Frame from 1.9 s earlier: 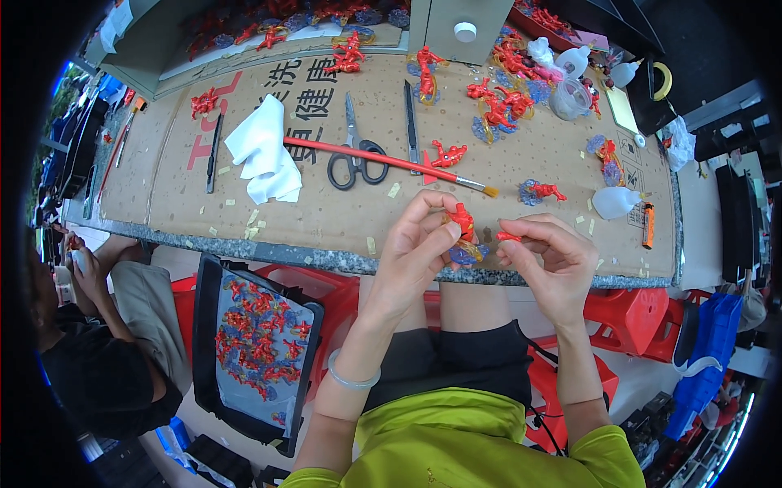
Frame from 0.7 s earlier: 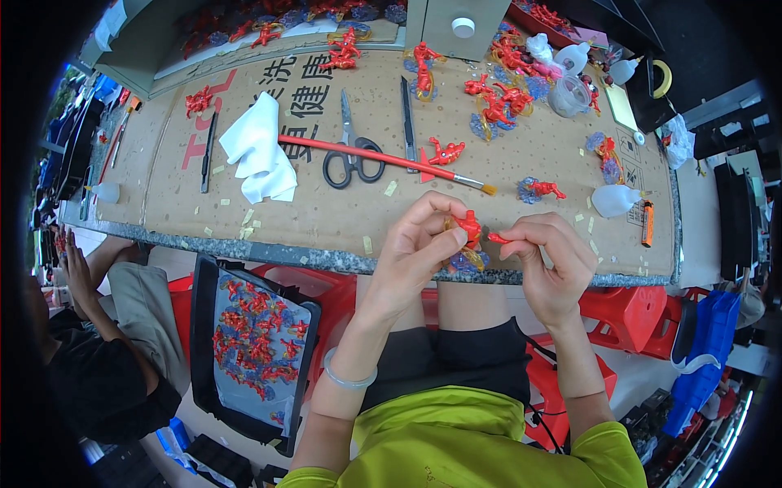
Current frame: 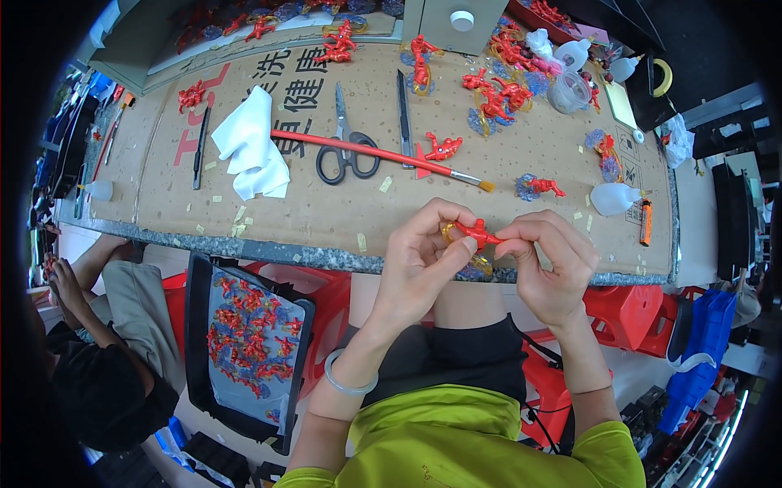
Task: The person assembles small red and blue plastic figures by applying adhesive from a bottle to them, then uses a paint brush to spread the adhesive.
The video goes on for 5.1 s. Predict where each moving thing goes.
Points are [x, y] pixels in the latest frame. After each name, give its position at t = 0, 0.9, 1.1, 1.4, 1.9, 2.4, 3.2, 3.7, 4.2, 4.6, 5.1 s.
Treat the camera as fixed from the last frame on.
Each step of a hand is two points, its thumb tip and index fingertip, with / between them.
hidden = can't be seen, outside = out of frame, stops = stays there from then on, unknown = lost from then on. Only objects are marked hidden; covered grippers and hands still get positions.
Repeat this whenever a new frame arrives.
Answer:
red plastic figure with blue and yellow base: [473, 242] [473, 250] [473, 252] [472, 252] [472, 251] [470, 250] [471, 249] [471, 250] [468, 233] [442, 246] [431, 242]
left hand: [472, 245]/[473, 224] [470, 248]/[466, 239] [473, 250]/[468, 242] [473, 251]/[468, 243] [470, 253]/[466, 245] [466, 249]/[465, 239] [468, 249]/[465, 240] [468, 248]/[467, 239] [461, 224]/[468, 195] [439, 226]/[463, 188] [440, 217]/[465, 189]
right hand: [501, 240]/[514, 235] [506, 241]/[507, 235] [508, 245]/[507, 239] [503, 246]/[506, 241] [494, 244]/[502, 241] [492, 244]/[498, 239] [498, 242]/[499, 236] [496, 241]/[500, 236] [494, 242]/[516, 204] [450, 269]/[453, 205] [444, 246]/[447, 227]

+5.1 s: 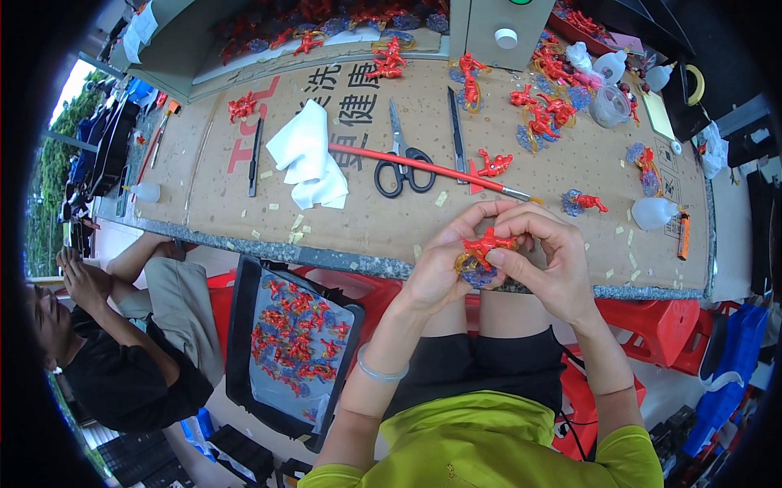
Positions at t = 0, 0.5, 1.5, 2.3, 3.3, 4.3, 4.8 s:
red plastic figure with blue and yellow base: [481, 255] [501, 229] [497, 244] [335, 275] [336, 289] [339, 293] [341, 295]
white tissue: [297, 134] [297, 134] [297, 134] [294, 138] [317, 106] [343, 109] [360, 98]
white tissue: [320, 187] [320, 187] [320, 187] [320, 187] [320, 187] [320, 187] [305, 167]
left hand: [491, 232]/[514, 205] [494, 241]/[500, 223] [487, 251]/[490, 226] [333, 286]/[337, 261] [330, 299]/[337, 278] unknown
right hand: [494, 259]/[498, 241] [512, 238]/[518, 227] [500, 254]/[504, 240] [353, 185]/[323, 174] [323, 82]/[317, 69] [355, 75]/[356, 45] [332, 179]/[320, 170]

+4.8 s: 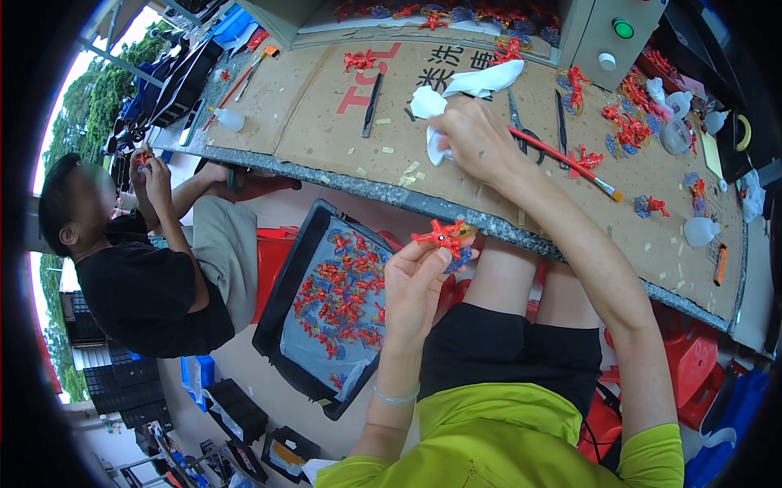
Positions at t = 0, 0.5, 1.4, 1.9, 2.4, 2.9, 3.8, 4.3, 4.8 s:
red plastic figure with blue and yellow base: [450, 240] [489, 229] [527, 227] [552, 254] [552, 238] [577, 262] [588, 209] stops
white tissue: [433, 122] [514, 220] [574, 220] [601, 221] [584, 171] stops
left hand: [443, 251]/[454, 234] [495, 251]/[494, 231] [527, 240]/[525, 226] [551, 266]/[548, 252] [548, 245]/[547, 225] [569, 273]/[568, 256] [593, 219]/[592, 185] [592, 216]/[595, 183] [592, 218]/[598, 189]
right hand: [449, 142]/[439, 131] [521, 241]/[520, 224] [594, 235]/[601, 208] [605, 220]/[609, 203] [620, 221]/[618, 199] [606, 246]/[602, 229] [606, 228]/[609, 216] stops

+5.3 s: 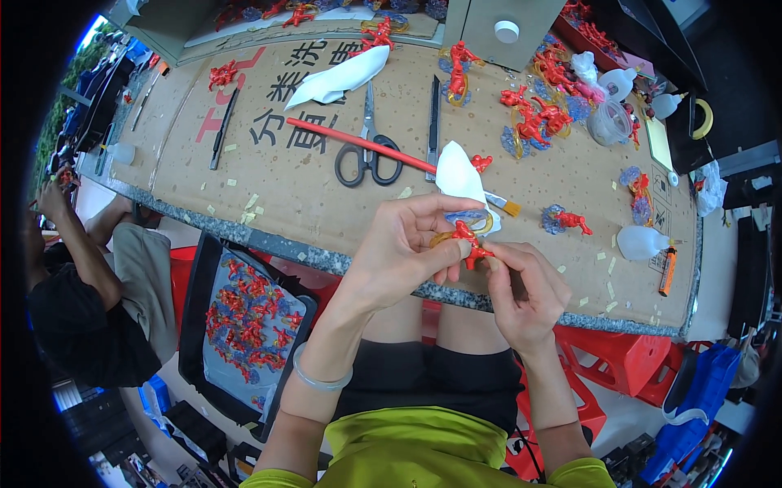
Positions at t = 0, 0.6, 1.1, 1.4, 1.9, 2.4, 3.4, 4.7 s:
right hand: [495, 261]/[494, 245] [492, 271]/[493, 251] [486, 273]/[486, 251] [502, 270]/[500, 253] [510, 266]/[510, 246] [513, 266]/[511, 245] [496, 266]/[492, 248] [488, 269]/[491, 250]

